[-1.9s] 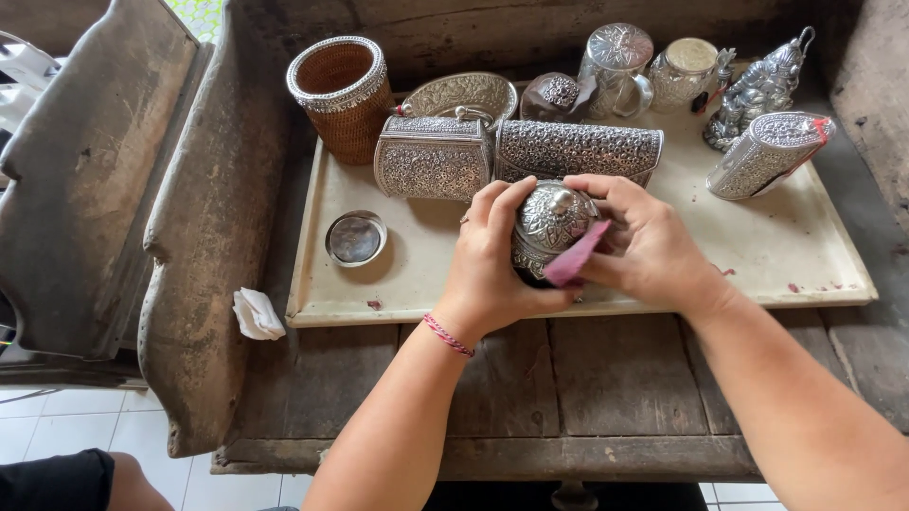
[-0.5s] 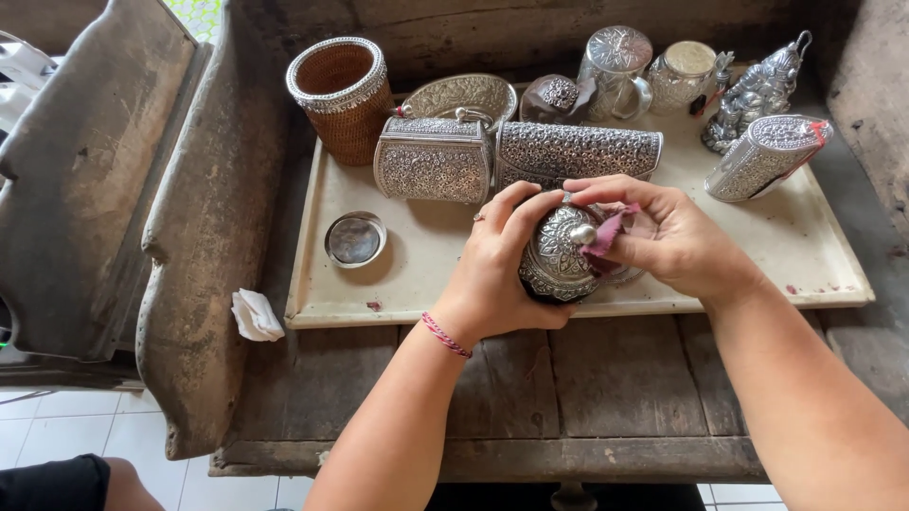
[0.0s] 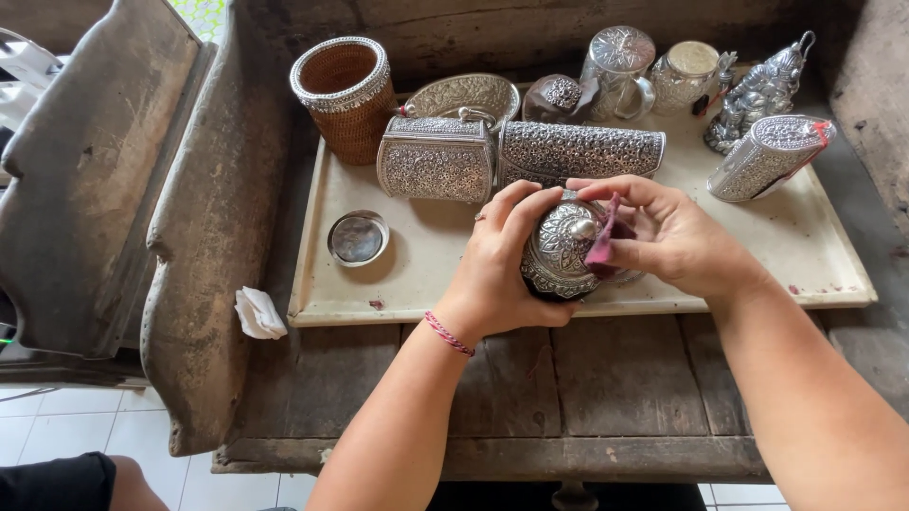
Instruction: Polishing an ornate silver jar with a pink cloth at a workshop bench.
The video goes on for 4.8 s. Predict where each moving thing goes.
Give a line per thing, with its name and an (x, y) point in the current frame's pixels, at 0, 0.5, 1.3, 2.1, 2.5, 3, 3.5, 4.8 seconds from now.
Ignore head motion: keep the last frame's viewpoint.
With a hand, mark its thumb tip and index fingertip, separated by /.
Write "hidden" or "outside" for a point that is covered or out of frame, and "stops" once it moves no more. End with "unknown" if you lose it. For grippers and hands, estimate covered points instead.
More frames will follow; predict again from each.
ornate silver jar with domed lid: (564, 248) (563, 244) (562, 241) (549, 236) (554, 246) (557, 252) (565, 255) (561, 259)
pink polishing cloth: (604, 238) (603, 245) (573, 248) (576, 258) (604, 258) (594, 248) (611, 238) (594, 244)
left hand: (570, 309)/(557, 193) (569, 307)/(552, 186) (569, 305)/(551, 186) (566, 293)/(539, 180) (565, 305)/(544, 185) (567, 314)/(552, 191) (571, 325)/(563, 200) (565, 326)/(566, 199)
right hand: (589, 261)/(580, 198) (587, 266)/(573, 192) (564, 260)/(569, 186) (552, 279)/(555, 189) (580, 282)/(565, 197) (585, 263)/(570, 188) (592, 252)/(588, 210) (572, 263)/(572, 201)

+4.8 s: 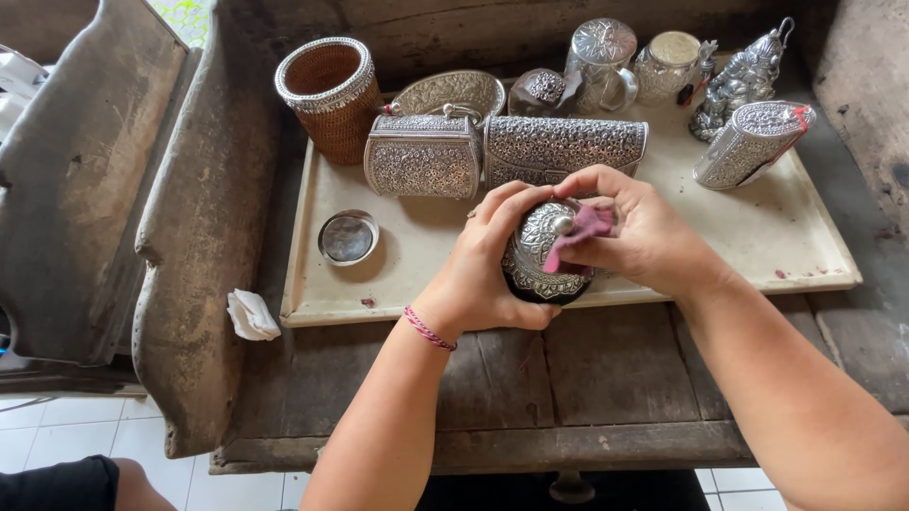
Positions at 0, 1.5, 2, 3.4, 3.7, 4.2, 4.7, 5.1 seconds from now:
ornate silver jar with domed lid: (547, 251) (538, 235) (551, 246) (550, 234) (546, 238) stops
left hand: (553, 317)/(548, 191) (555, 298)/(534, 176) (569, 312)/(549, 186) (582, 297)/(539, 185) (568, 295)/(540, 187) (564, 304)/(547, 193) (569, 310)/(545, 186) (566, 309)/(541, 184)
right hand: (558, 255)/(557, 194) (559, 280)/(551, 189) (560, 245)/(563, 201) (554, 243)/(574, 207) (572, 238)/(578, 199) (564, 252)/(556, 190) (576, 249)/(558, 189) (559, 263)/(550, 189)

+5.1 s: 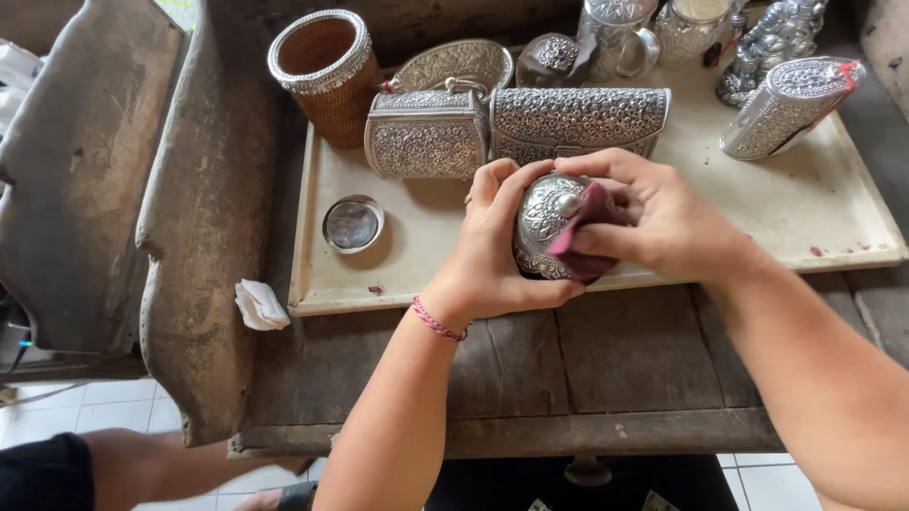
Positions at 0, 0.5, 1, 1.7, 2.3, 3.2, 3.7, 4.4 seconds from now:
right hand: (570, 246)/(560, 166) (577, 229)/(562, 172) (566, 222)/(560, 164) (579, 233)/(567, 162) (571, 244)/(573, 171) (572, 238)/(565, 167) (562, 228)/(575, 175) (575, 262)/(559, 168)

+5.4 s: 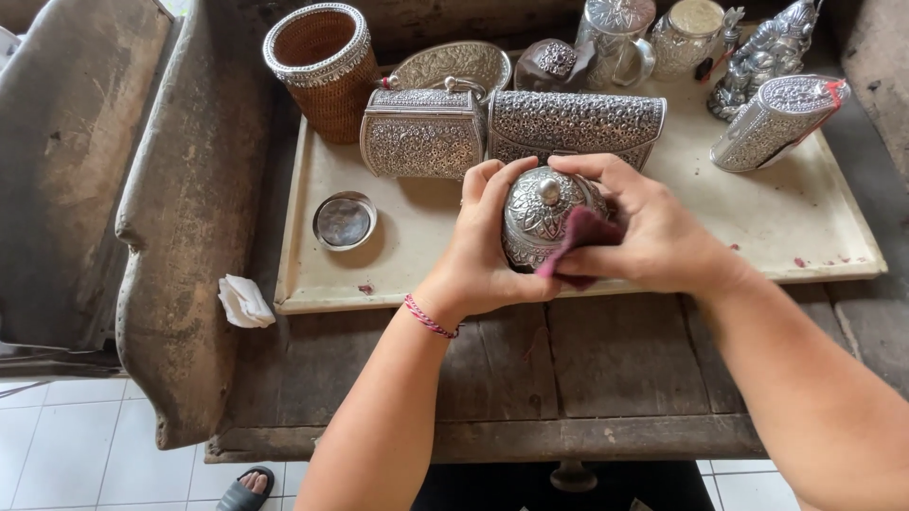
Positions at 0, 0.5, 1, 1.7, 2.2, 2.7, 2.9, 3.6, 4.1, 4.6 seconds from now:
pink polishing cloth: (581, 238) (579, 229) (589, 220) (606, 218) (605, 216) (598, 221) (587, 222) (593, 224) (581, 215) (584, 215)
left hand: (559, 284)/(533, 164) (569, 297)/(547, 170) (575, 299)/(555, 170) (569, 297)/(556, 171) (572, 295)/(548, 161) (559, 289)/(535, 158) (560, 291)/(533, 158) (561, 297)/(539, 163) (566, 296)/(548, 162) (570, 300)/(551, 164)
right hand: (559, 269)/(552, 167) (559, 252)/(563, 178) (574, 230)/(563, 185) (602, 234)/(576, 182) (598, 238)/(586, 183) (589, 254)/(562, 169) (571, 258)/(562, 170) (574, 254)/(555, 161) (557, 227)/(556, 167) (555, 227)/(555, 163)

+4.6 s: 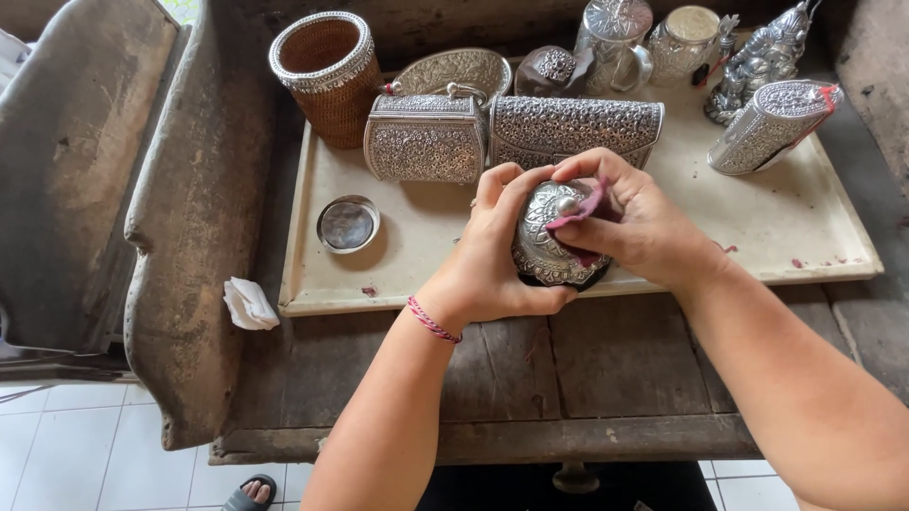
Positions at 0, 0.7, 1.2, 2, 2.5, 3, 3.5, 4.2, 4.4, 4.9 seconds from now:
ornate silver jar with domed lid: (554, 233) (555, 230) (538, 217) (545, 216) (547, 214) (555, 213) (553, 214) (551, 215) (547, 217) (556, 224)
pink polishing cloth: (584, 217) (587, 226) (581, 213) (586, 232) (584, 237) (584, 245) (583, 247) (593, 215) (587, 221) (590, 211)
left hand: (571, 301)/(552, 167) (574, 297)/(548, 166) (566, 271)/(525, 167) (567, 273)/(530, 166) (570, 279)/(523, 162) (587, 278)/(527, 164) (581, 276)/(522, 165) (575, 279)/(524, 165) (568, 283)/(526, 167) (569, 289)/(535, 169)
right hand: (556, 229)/(555, 167) (568, 260)/(567, 173) (561, 243)/(572, 191) (595, 246)/(573, 175) (592, 250)/(568, 168) (588, 257)/(566, 167) (584, 256)/(565, 170) (591, 231)/(601, 176) (577, 230)/(605, 200) (593, 203)/(599, 202)

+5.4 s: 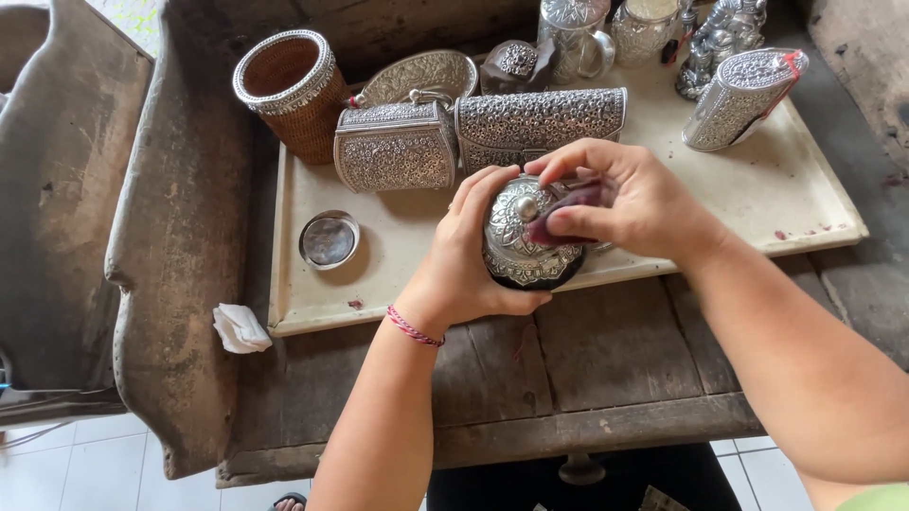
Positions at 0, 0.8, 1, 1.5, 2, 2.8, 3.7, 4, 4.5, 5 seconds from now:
ornate silver jar with domed lid: (530, 231) (533, 232) (531, 231) (526, 229) (523, 230) (528, 235) (534, 233) (531, 230) (515, 213) (520, 228)
pink polishing cloth: (562, 216) (568, 207) (564, 211) (570, 231) (571, 244) (571, 196) (574, 188) (583, 211) (548, 237) (565, 210)
left hand: (543, 297)/(514, 173) (547, 294)/(518, 173) (544, 295)/(516, 173) (542, 295)/(513, 173) (538, 296)/(512, 174) (535, 297)/(512, 175) (538, 300)/(517, 175) (537, 302)/(517, 173) (547, 278)/(492, 164) (544, 292)/(512, 173)
right hand: (552, 224)/(543, 183) (558, 208)/(544, 184) (548, 232)/(529, 174) (551, 259)/(526, 181) (557, 280)/(531, 173) (560, 208)/(539, 177) (559, 202)/(542, 176) (569, 233)/(539, 182) (515, 258)/(537, 175) (540, 233)/(545, 174)

